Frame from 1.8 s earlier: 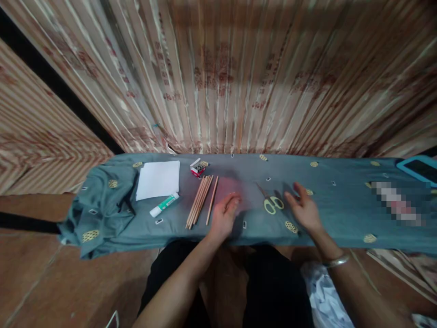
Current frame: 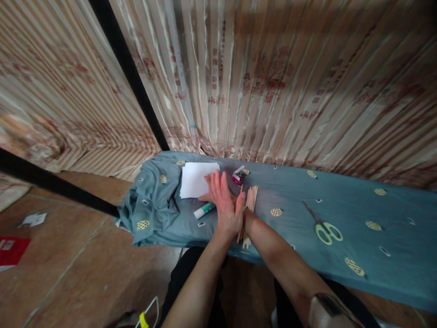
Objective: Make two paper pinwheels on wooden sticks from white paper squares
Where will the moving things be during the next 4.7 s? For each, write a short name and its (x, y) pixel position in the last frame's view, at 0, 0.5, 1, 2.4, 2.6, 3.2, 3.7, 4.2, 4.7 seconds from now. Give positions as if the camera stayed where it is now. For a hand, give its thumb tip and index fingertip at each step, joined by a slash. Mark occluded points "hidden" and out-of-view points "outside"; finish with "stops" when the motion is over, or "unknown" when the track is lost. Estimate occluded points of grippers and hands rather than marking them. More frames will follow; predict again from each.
white paper square: (199, 179) hidden hidden (280, 227) (282, 227) (285, 228) (276, 228) (274, 225) (283, 230)
left hand: (241, 192)/(225, 172) (242, 192)/(228, 172) (228, 189)/(215, 171) (271, 237)/(282, 236) (272, 238)/(281, 237) (289, 247)/(293, 227) (282, 244)/(283, 230) (290, 268)/(293, 243) (285, 240)/(287, 242)

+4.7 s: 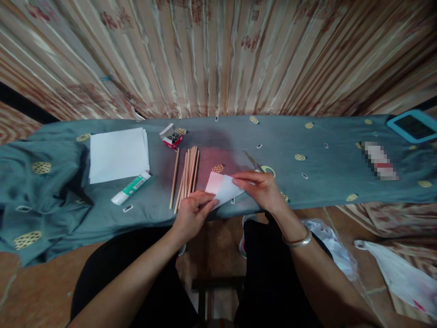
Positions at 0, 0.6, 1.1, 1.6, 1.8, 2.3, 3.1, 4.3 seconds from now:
white paper square: (224, 188) (234, 186) (234, 193) (235, 194) (238, 195) (267, 158) (252, 163) (226, 186)
white paper square: hidden hidden hidden hidden hidden (92, 106) (113, 156) (116, 156)
left hand: (216, 200)/(221, 201) (216, 192)/(218, 189) (216, 192)/(218, 193) (218, 195)/(220, 185) (223, 200)/(229, 192) (40, 125)/(32, 126) (108, 182)/(107, 164) (205, 196)/(209, 182)
right hand: (233, 181)/(230, 178) (245, 184)/(243, 187) (241, 191)/(243, 194) (239, 190)/(241, 195) (238, 189)/(237, 191) (284, 154)/(283, 155) (270, 163)/(269, 162) (240, 190)/(238, 179)

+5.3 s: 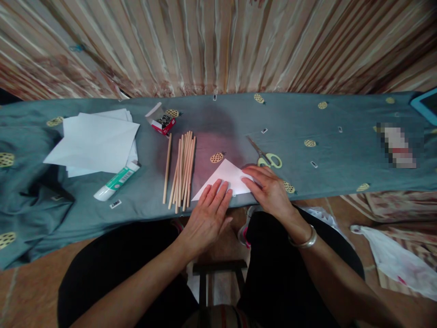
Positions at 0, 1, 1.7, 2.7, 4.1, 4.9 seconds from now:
white paper square: (225, 179) (229, 181) (244, 180) (246, 177) (237, 185) (239, 180)
left hand: (232, 217)/(234, 192) (228, 215)/(232, 193) (237, 215)/(246, 194) (227, 195)/(222, 167) (214, 181)/(223, 180) (222, 193)/(229, 190)
right hand: (245, 179)/(240, 172) (268, 183)/(267, 165) (268, 183)/(265, 170) (264, 178)/(263, 167) (278, 180)/(272, 152) (260, 192)/(250, 190)

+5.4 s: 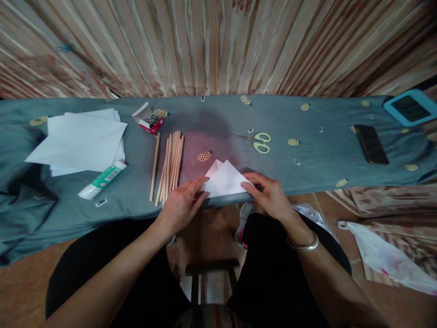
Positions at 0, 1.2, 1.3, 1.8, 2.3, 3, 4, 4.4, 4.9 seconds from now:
left hand: (207, 193)/(208, 182) (227, 208)/(228, 184) (227, 208)/(227, 183) (227, 206)/(227, 182) (226, 207)/(227, 183) (218, 202)/(226, 182) (186, 226)/(197, 204) (193, 221)/(198, 199) (204, 212)/(197, 182)
right hand: (243, 185)/(240, 179) (239, 176)/(238, 167) (239, 176)/(238, 167) (238, 176)/(237, 167) (239, 176)/(238, 168) (235, 209)/(225, 194) (256, 192)/(250, 178) (222, 173)/(221, 153) (220, 167)/(220, 157)

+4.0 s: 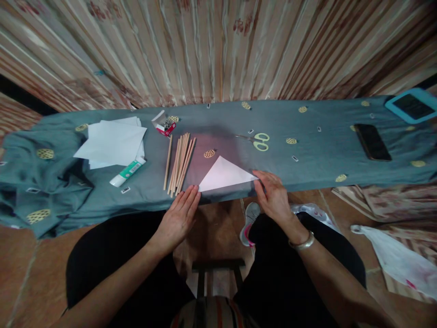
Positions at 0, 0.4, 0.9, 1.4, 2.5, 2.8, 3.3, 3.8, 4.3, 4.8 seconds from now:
white paper square: (225, 176) (219, 175) (221, 177) (228, 162) (217, 152) (217, 153) (200, 132) (186, 121) (174, 111) (179, 114)
green-handled scissors: (254, 139) (254, 139) (254, 139) (254, 139) (254, 139) (254, 139) (252, 144) (242, 164) (233, 163) (224, 177)
left hand: (193, 213)/(202, 193) (199, 208)/(203, 186) (208, 199)/(202, 172) (210, 164)/(212, 170) (202, 154)/(201, 157) (200, 154)/(197, 153) (179, 140)/(179, 139) (166, 131)/(166, 131) (156, 127)/(156, 129) (159, 128)/(158, 128)
right hand: (254, 182)/(250, 171) (225, 167)/(223, 150) (223, 161)/(222, 153) (234, 150)/(238, 140) (226, 156)/(243, 129) (227, 151)/(231, 140) (257, 149)/(255, 142) (247, 170)/(247, 162) (236, 171)/(228, 164) (220, 182)/(217, 178)

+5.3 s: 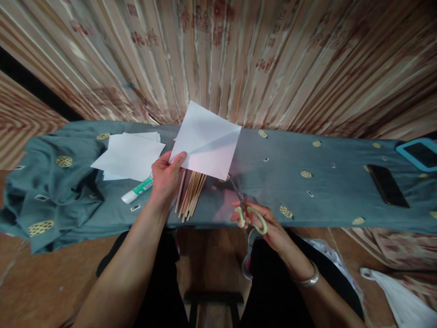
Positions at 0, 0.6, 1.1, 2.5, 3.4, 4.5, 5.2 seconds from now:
white paper square: (207, 140) (217, 148) (219, 150) (218, 152) (223, 158) (226, 161) (230, 165)
left hand: (188, 154)/(185, 153) (197, 158)/(195, 158) (199, 159)/(197, 160) (197, 161)/(196, 161) (204, 165)/(202, 165) (207, 168)/(205, 167) (210, 170)/(208, 171)
right hand: (248, 212)/(234, 205) (242, 215)/(227, 205) (241, 213)/(227, 204) (235, 215)/(227, 205) (236, 212)/(228, 204) (237, 211)/(232, 206) (240, 211)/(235, 206)

